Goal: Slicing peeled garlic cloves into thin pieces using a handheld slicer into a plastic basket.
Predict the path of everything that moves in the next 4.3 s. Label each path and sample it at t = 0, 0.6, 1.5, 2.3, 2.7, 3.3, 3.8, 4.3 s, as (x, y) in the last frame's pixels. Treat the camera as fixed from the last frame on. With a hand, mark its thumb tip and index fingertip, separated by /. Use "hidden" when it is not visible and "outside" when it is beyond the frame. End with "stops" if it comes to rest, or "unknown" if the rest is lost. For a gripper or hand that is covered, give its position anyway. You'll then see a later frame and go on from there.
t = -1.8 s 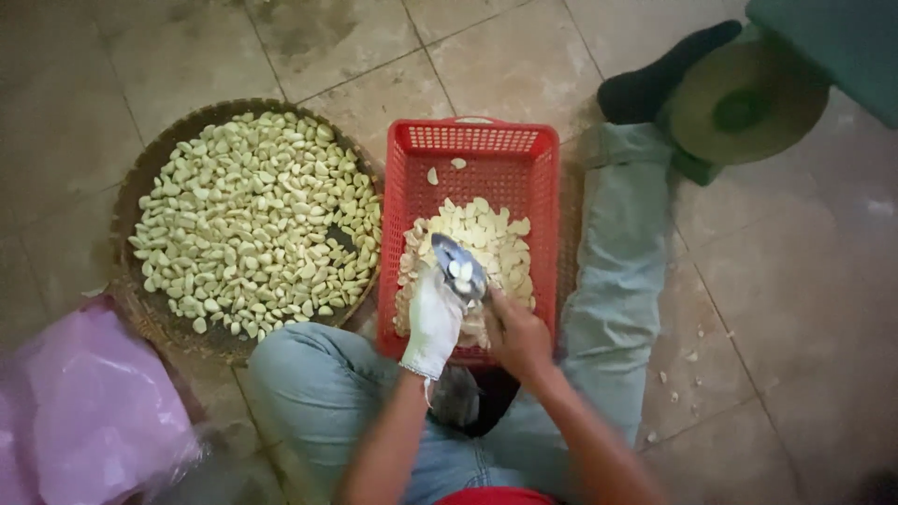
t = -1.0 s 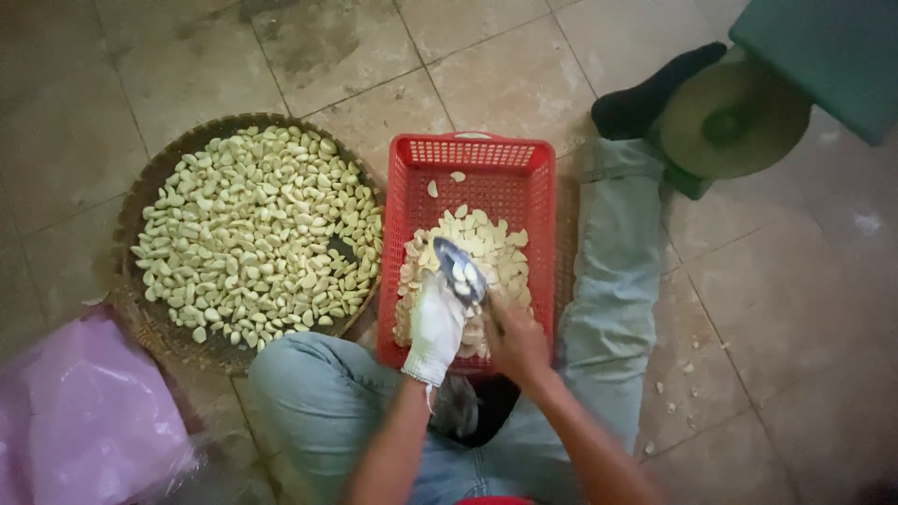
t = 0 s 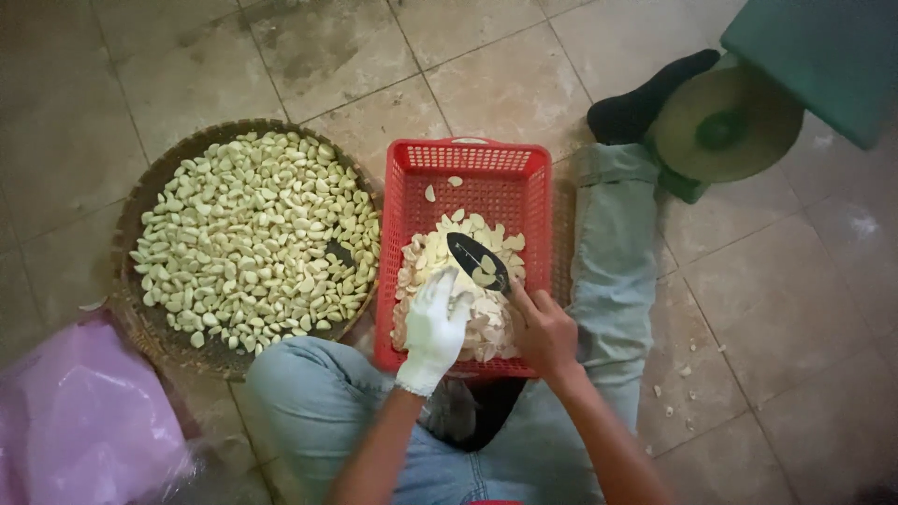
handheld slicer with dark oval blade: (481, 265) (496, 272) (506, 273) (457, 280) (469, 285) (432, 333) (431, 307) (436, 316)
left hand: (476, 296)/(460, 269) (404, 291)/(398, 276) (346, 238)/(338, 236) (451, 341)/(447, 324) (458, 332)/(450, 323) (386, 320)/(403, 309) (406, 300)/(421, 293) (407, 293)/(424, 285)
right hand: (510, 305)/(506, 280) (524, 318)/(520, 291) (523, 319)/(531, 296) (461, 345)/(475, 306) (460, 341)/(481, 307) (463, 369)/(465, 345) (454, 349)/(458, 324) (458, 355)/(462, 331)

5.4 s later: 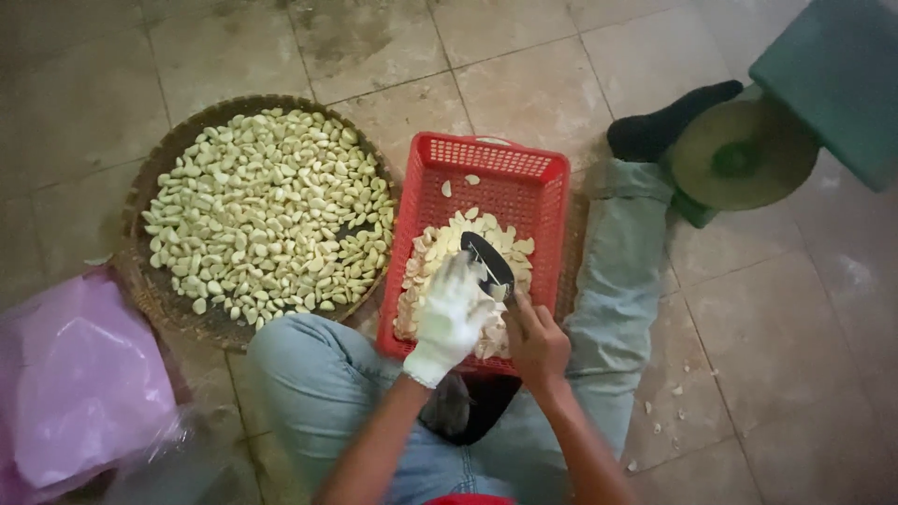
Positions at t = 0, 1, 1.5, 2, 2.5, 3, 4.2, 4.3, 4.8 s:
handheld slicer with dark oval blade: (491, 269) (507, 273) (510, 268) (499, 286) (477, 280) (474, 284) (457, 300) (458, 291) (475, 271)
left hand: (492, 299)/(483, 265) (315, 183)/(311, 193) (361, 235)/(359, 221) (470, 340)/(475, 314) (445, 322)/(460, 306) (434, 301)/(450, 292) (405, 275)/(424, 274) (418, 280)/(436, 273) (422, 274)/(446, 267)
right hand: (503, 314)/(514, 294) (522, 323)/(531, 300) (511, 318)/(522, 298) (491, 328)/(502, 297) (491, 334)/(503, 309) (493, 328)/(499, 308) (480, 343)/(485, 326) (480, 331)/(486, 317) (493, 316)/(499, 307)

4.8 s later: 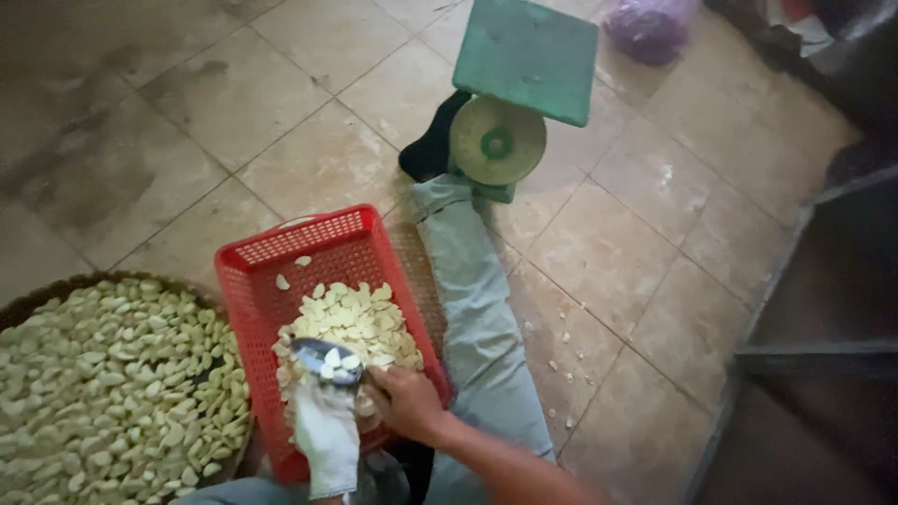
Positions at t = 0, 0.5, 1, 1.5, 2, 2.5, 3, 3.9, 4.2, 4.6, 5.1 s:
handheld slicer with dark oval blade: (331, 362) (334, 364) (334, 366) (348, 330) (356, 329) (366, 338) (389, 321) (385, 347) (314, 380) (333, 385) (354, 381)
peeled garlic clove: hidden hidden hidden hidden hidden hidden hidden (225, 407) (324, 452) (342, 460) (358, 458)
left hand: (285, 393)/(309, 370) (300, 388)/(318, 380) (308, 383)/(319, 387) (350, 374)/(339, 354) (370, 392)/(364, 367) (294, 419)/(286, 406) (172, 371)/(165, 368) (224, 420)/(226, 405) (323, 464)/(316, 448) (344, 478)/(338, 456) (338, 479)/(349, 463)
right hand: (369, 392)/(372, 379) (371, 390)/(371, 369) (373, 393)/(371, 368) (391, 362)/(381, 339) (397, 357)/(387, 338) (408, 368)/(401, 347) (421, 361)/(420, 337) (388, 379)/(390, 353) (334, 440)/(335, 419) (351, 445)/(356, 432) (359, 453)/(366, 434)

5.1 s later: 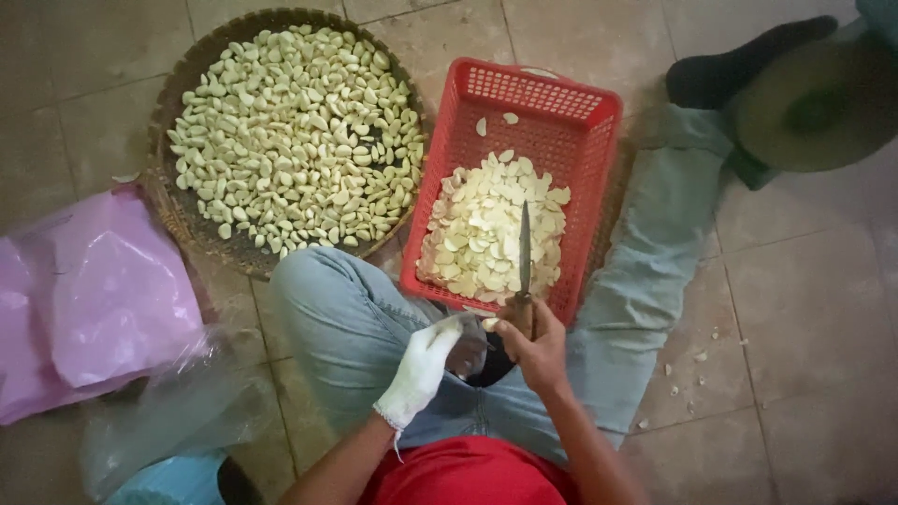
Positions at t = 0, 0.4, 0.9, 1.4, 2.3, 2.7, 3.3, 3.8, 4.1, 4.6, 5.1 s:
handheld slicer with dark oval blade: (525, 260) (519, 263) (505, 266) (482, 255) (479, 261) (483, 260) (490, 248) (521, 226) (525, 231) (547, 234) (553, 239)
peeled garlic clove: (490, 324) (484, 318) (473, 281) hidden hidden hidden hidden hidden hidden hidden hidden
left hand: (467, 328)/(476, 321) (484, 327)/(486, 302) (447, 277)/(472, 266) (442, 256)/(469, 241) (446, 226)/(474, 219) (442, 227)/(481, 215) (452, 241)/(465, 246) (500, 266)/(495, 238) (527, 274)/(537, 239) (382, 167)/(380, 169) (374, 57)/(363, 41)
right hand: (494, 321)/(506, 310) (489, 325)/(503, 305) (512, 321)/(522, 306) (494, 305)/(505, 285) (495, 306)/(506, 289) (492, 308)/(506, 290) (501, 297)/(517, 276) (531, 276)/(548, 257) (539, 285)/(552, 261) (561, 286)/(577, 267) (558, 290)/(575, 270)

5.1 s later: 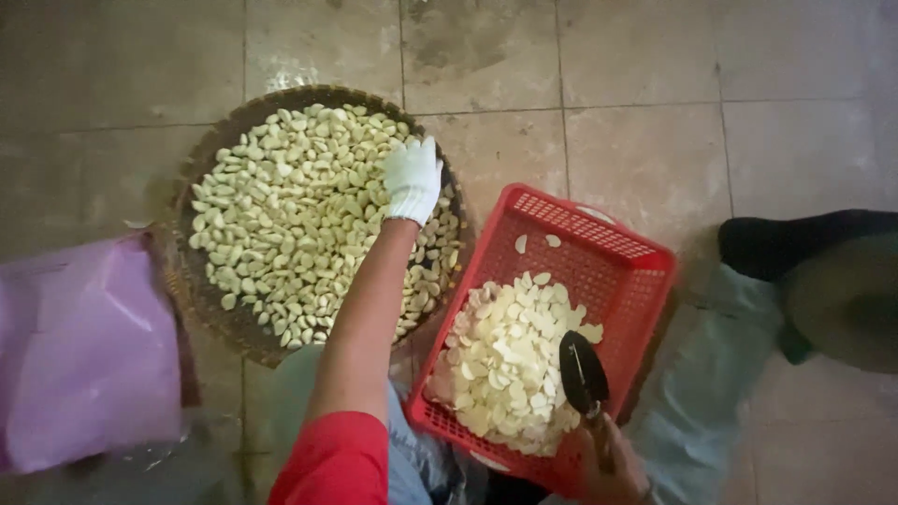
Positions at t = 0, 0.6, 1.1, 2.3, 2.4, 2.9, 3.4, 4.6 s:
handheld slicer with dark oval blade: (585, 377) (583, 372) (551, 361) (500, 393) (500, 385) (504, 394) (517, 378) (511, 384)
left hand: (434, 159)/(426, 143) (417, 179)/(410, 178) (522, 451)/(520, 448) (469, 387)/(486, 378) (473, 377)/(490, 393) (486, 378)/(506, 377) (490, 372)/(509, 373) (485, 360)/(508, 353)
right hand: (585, 435)/(607, 419) (584, 427)/(603, 410) (537, 422)/(544, 396) (513, 453)/(530, 429) (508, 441)/(524, 420) (512, 452)/(524, 429) (519, 434)/(535, 413) (517, 442)/(530, 417)

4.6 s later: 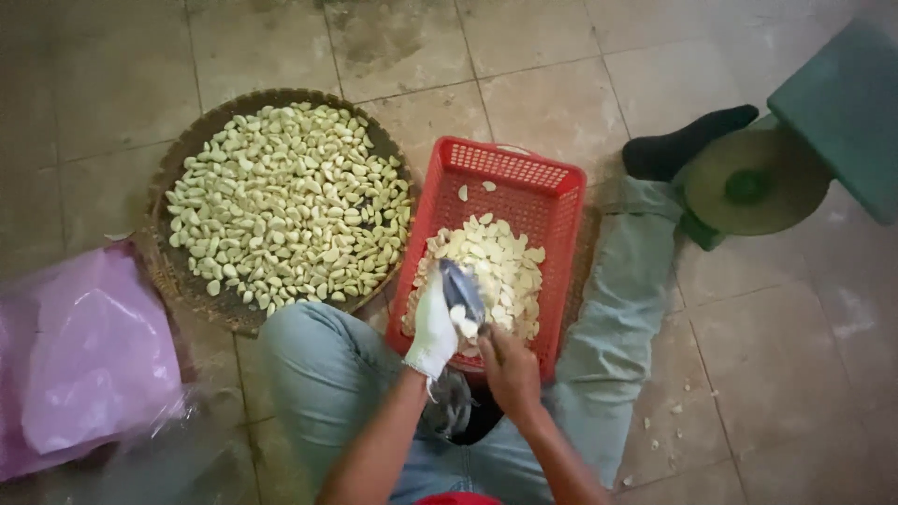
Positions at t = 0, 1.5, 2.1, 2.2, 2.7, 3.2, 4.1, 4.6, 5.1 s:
handheld slicer with dark oval blade: (464, 295) (500, 275) (506, 280) (510, 280) (530, 281) (529, 275) (486, 271) (476, 284) (471, 295)
peeled garlic clove: hidden hidden hidden hidden hidden hidden (467, 340) (460, 323) (456, 313)
left hand: (436, 274)/(455, 267) (484, 302)/(476, 270) (495, 337)/(498, 308) (486, 338)/(486, 318) (339, 191)/(340, 182) (354, 166)/(350, 165) (472, 353)/(472, 325) (444, 329)/(461, 313) (422, 307)/(449, 292)
right hand: (477, 339)/(487, 321) (508, 319)/(521, 300) (518, 328)/(529, 304) (521, 327)/(534, 307) (537, 330)/(549, 311) (538, 321)/(549, 302) (477, 335)/(488, 306) (483, 346)/(493, 324) (486, 345)/(495, 324)

